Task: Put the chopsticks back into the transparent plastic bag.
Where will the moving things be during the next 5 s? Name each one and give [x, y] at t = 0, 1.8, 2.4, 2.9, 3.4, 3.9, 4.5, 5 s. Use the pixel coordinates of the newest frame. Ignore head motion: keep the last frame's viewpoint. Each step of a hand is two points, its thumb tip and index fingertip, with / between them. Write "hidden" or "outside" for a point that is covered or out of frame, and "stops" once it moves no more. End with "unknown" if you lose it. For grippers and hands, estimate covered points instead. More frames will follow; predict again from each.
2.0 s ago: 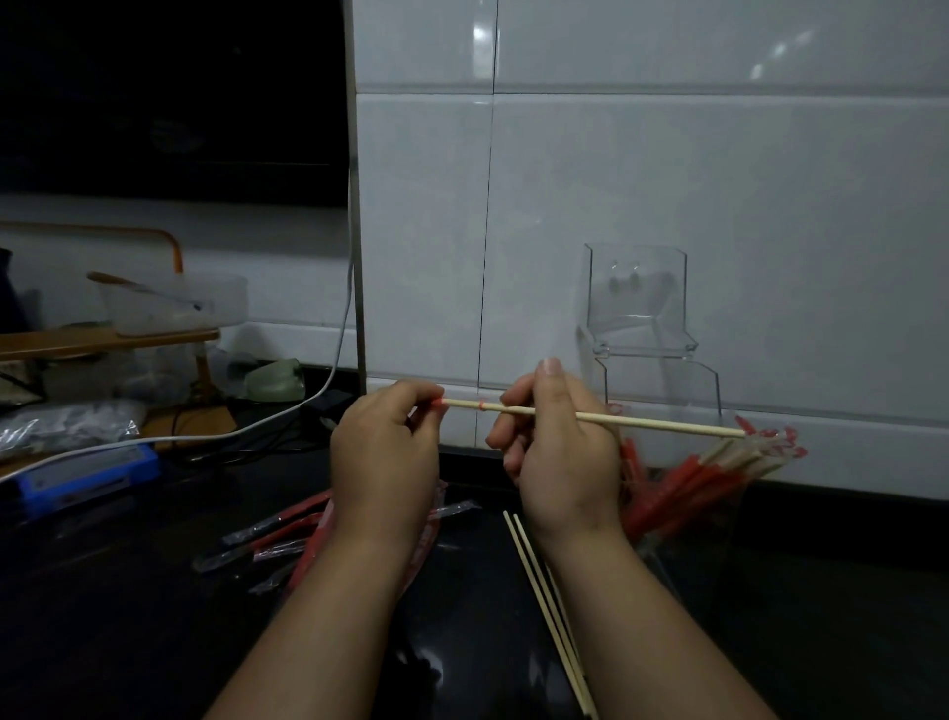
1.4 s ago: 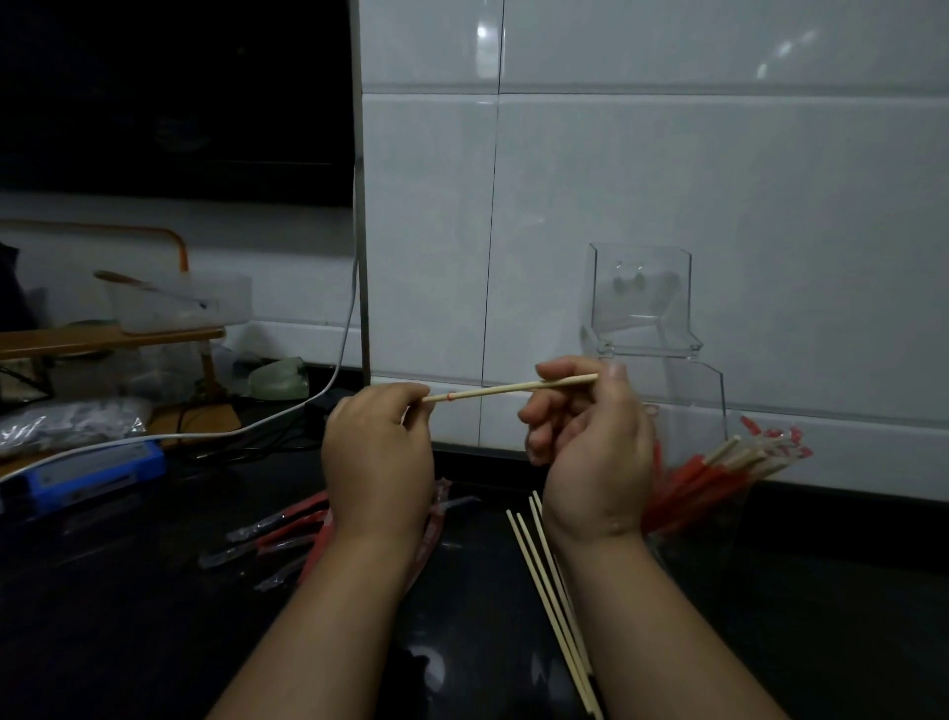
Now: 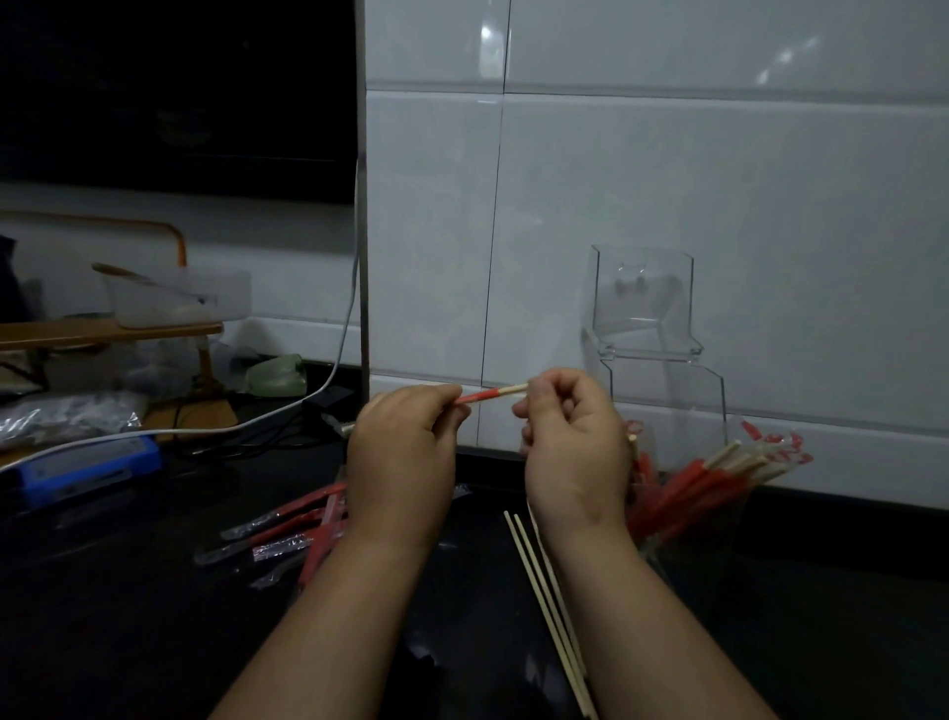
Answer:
wooden chopstick: [449, 404] [730, 332] [678, 391] [638, 437] stops
red and clear plastic sleeve: [460, 401] [736, 326] [680, 389] [638, 437] stops
wooden chopstick: hidden hidden hidden hidden hidden [526, 554] [515, 481] [537, 442]
red and clear plastic sleeve: hidden hidden hidden [325, 523] [442, 509] [444, 487] [438, 466] [448, 415]
left hand: [462, 412]/[458, 392] [454, 414]/[452, 405] [436, 433]/[453, 416] [450, 522]/[418, 513] [469, 494]/[444, 514] [476, 470]/[476, 468] [443, 452]/[451, 400] [450, 412]/[448, 381]
right hand: [536, 377]/[526, 388] [723, 318]/[724, 306] [617, 356]/[607, 355] [481, 470]/[476, 460] [514, 534]/[508, 509] [505, 501]/[502, 487] [512, 431]/[493, 416] [504, 389]/[504, 389]

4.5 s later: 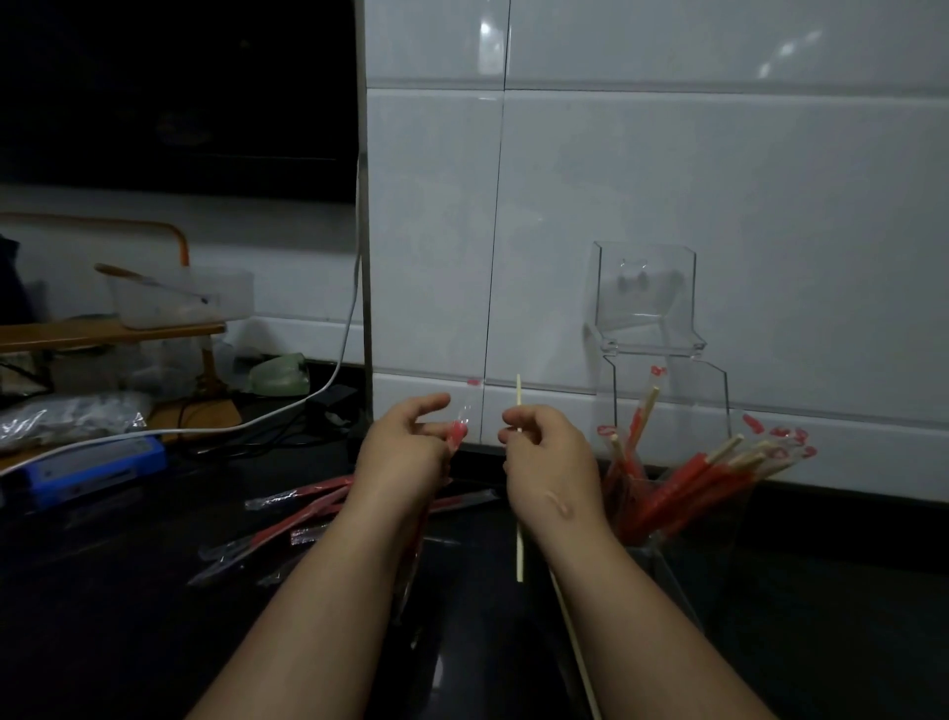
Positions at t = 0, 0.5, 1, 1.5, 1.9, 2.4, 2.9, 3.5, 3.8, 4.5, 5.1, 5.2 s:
wooden chopstick: [519, 478] [540, 439] [541, 446] [626, 435] [634, 430] [637, 436] [623, 430] [562, 411] [500, 390] [451, 399] [439, 403] [439, 404]
red and clear plastic sleeve: [442, 463] [451, 412] [475, 417] [430, 399] [423, 398] [426, 399] [426, 397] [409, 392] [404, 401] [428, 402] [439, 403] [439, 404]
left hand: [447, 449]/[455, 397] [454, 409]/[451, 379] [485, 418]/[492, 392] [435, 390]/[440, 386] [426, 389]/[432, 388] [428, 392]/[434, 393] [428, 393]/[433, 392] [465, 401]/[465, 386] [433, 399]/[435, 389] [449, 404]/[452, 391] [462, 405]/[461, 395] [462, 405]/[461, 396]
right hand: [516, 427]/[497, 413] [507, 386]/[507, 386] [494, 396]/[511, 399] [594, 366]/[530, 368] [606, 368]/[535, 397] [607, 371]/[539, 399] [590, 364]/[527, 399] [523, 361]/[509, 400] [612, 374]/[549, 377] [519, 379]/[505, 383] [496, 393]/[504, 397] [507, 387]/[507, 392]

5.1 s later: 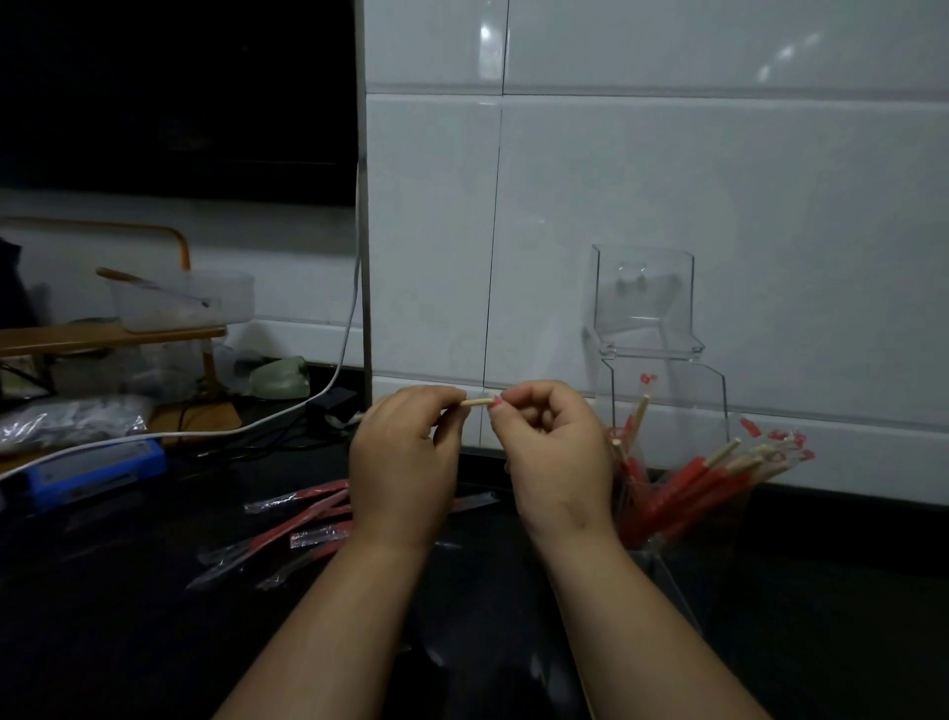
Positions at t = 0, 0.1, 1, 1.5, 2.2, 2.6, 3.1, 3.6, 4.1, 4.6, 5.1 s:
wooden chopstick: [437, 407] [438, 407] [450, 408] [478, 401] [681, 319] [686, 306] [680, 380] [675, 448] stops
red and clear plastic sleeve: [437, 407] [438, 407] [460, 406] [484, 396] [687, 317] [686, 306] [680, 380] [675, 448] stops
red and clear plastic sleeve: [429, 509] [429, 509] [429, 509] [429, 509] [429, 509] [429, 509] [429, 509] [429, 509] [429, 509] [394, 521] [413, 493]
left hand: [461, 408]/[460, 399] [460, 408]/[460, 400] [466, 412]/[462, 400] [470, 411]/[472, 396] [472, 419]/[463, 414] [464, 419]/[459, 422] [434, 427]/[446, 415] [438, 476]/[455, 468] [429, 501]/[447, 485] [428, 500]/[438, 491] [456, 461]/[450, 464]
right hand: [494, 397]/[501, 401] [505, 391]/[504, 396] [514, 387]/[511, 400] [501, 385]/[498, 387] [670, 316]/[654, 310] [679, 319]/[677, 291] [649, 336]/[648, 320] [500, 400]/[484, 392] [517, 547]/[517, 522] [518, 551]/[522, 526] [516, 540]/[515, 524]

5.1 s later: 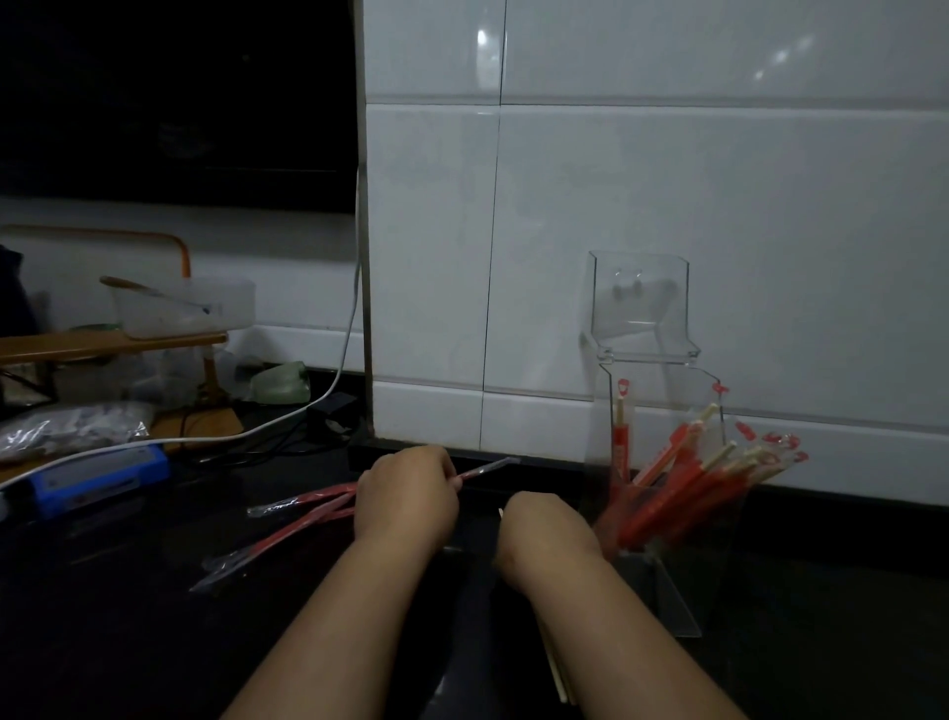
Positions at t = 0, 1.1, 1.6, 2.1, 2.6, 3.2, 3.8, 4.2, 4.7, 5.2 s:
wooden chopstick: [534, 606] [527, 470] [536, 458] [542, 462] [516, 481] [526, 454] [539, 452] [542, 449] [551, 449] [535, 451]
red and clear plastic sleeve: [415, 497] [428, 468] [406, 438] [428, 423] [397, 441] [414, 430] [478, 441] [489, 455] [475, 454] [423, 453]
left hand: [457, 465]/[450, 468] [397, 413]/[396, 406] [365, 418]/[356, 407] [416, 409]/[413, 413] [373, 411]/[390, 409] [402, 379]/[414, 370] [495, 427]/[513, 436] [445, 423]/[458, 389] [481, 418]/[489, 392] [360, 401]/[365, 396]
right hand: [516, 543]/[516, 527] [493, 448]/[495, 449] [475, 475]/[482, 467] [478, 455]/[509, 454] [478, 488]/[493, 483] [488, 433]/[492, 428] [495, 404]/[508, 408] [501, 397]/[513, 408] [501, 403]/[518, 405] [506, 447]/[498, 436]

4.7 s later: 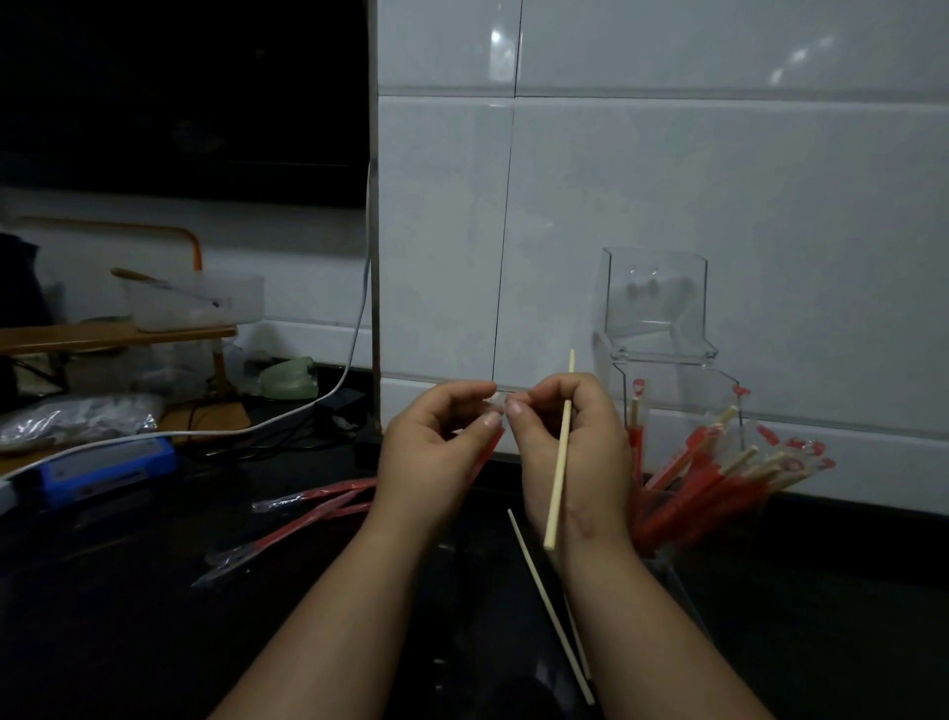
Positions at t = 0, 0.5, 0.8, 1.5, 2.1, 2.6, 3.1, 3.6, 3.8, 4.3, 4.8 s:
wooden chopstick: [562, 450] [545, 451] [544, 443] [571, 441] [576, 444] [550, 450] [636, 426] [656, 423] [649, 422] stops
red and clear plastic sleeve: [483, 453] [430, 451] [407, 441] [426, 378] [439, 412] [447, 422] [447, 412] [441, 415] stops
left hand: [490, 416]/[499, 390] [367, 397]/[372, 392] [328, 415]/[334, 412] [433, 420]/[467, 390] [465, 401]/[469, 392] [477, 406]/[483, 394] [468, 400]/[477, 395] [464, 395]/[466, 399] stops
right hand: [512, 401]/[528, 403] [516, 446]/[507, 436] [491, 435]/[496, 450] [511, 423]/[520, 424] [517, 407]/[515, 405] [497, 401]/[501, 402] [593, 370]/[542, 354] [628, 366]/[551, 389] [617, 366]/[542, 395] [620, 367]/[546, 399] [610, 365]/[542, 402]

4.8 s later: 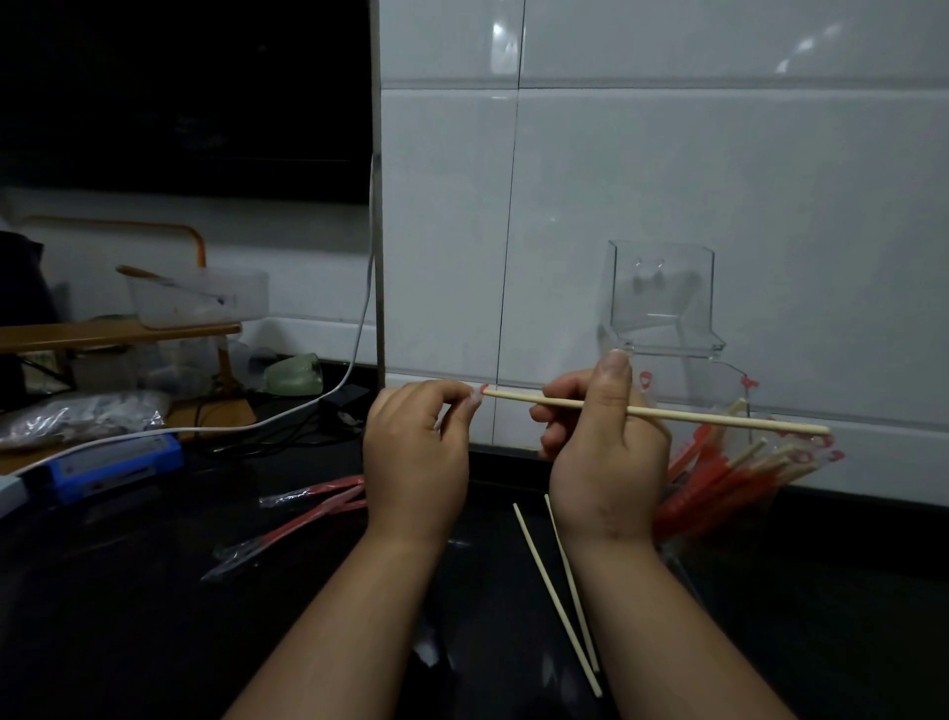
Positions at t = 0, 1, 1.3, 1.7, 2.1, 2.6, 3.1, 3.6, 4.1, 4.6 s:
wooden chopstick: [654, 413] [651, 415] [648, 411] [633, 407] [623, 404] [511, 387] [475, 394] [440, 404] [425, 409] [402, 395]
red and clear plastic sleeve: [446, 414] [448, 415] [449, 415] [453, 415] [468, 414] [414, 401] [404, 413] [403, 413] [410, 412] [395, 397]
left hand: [473, 394]/[471, 396] [475, 396]/[471, 398] [477, 399]/[473, 399] [483, 397]/[473, 400] [494, 397]/[487, 392] [469, 394]/[463, 388] [466, 396]/[460, 391] [469, 401]/[465, 394] [479, 399]/[474, 398] [446, 378]/[440, 369]
right hand: [617, 358]/[548, 395] [613, 360]/[545, 396] [609, 360]/[543, 396] [590, 353]/[537, 394] [581, 350]/[533, 395] [579, 353]/[544, 369] [612, 363]/[559, 380] [546, 372]/[526, 412] [510, 390]/[518, 420] [535, 397]/[525, 409]

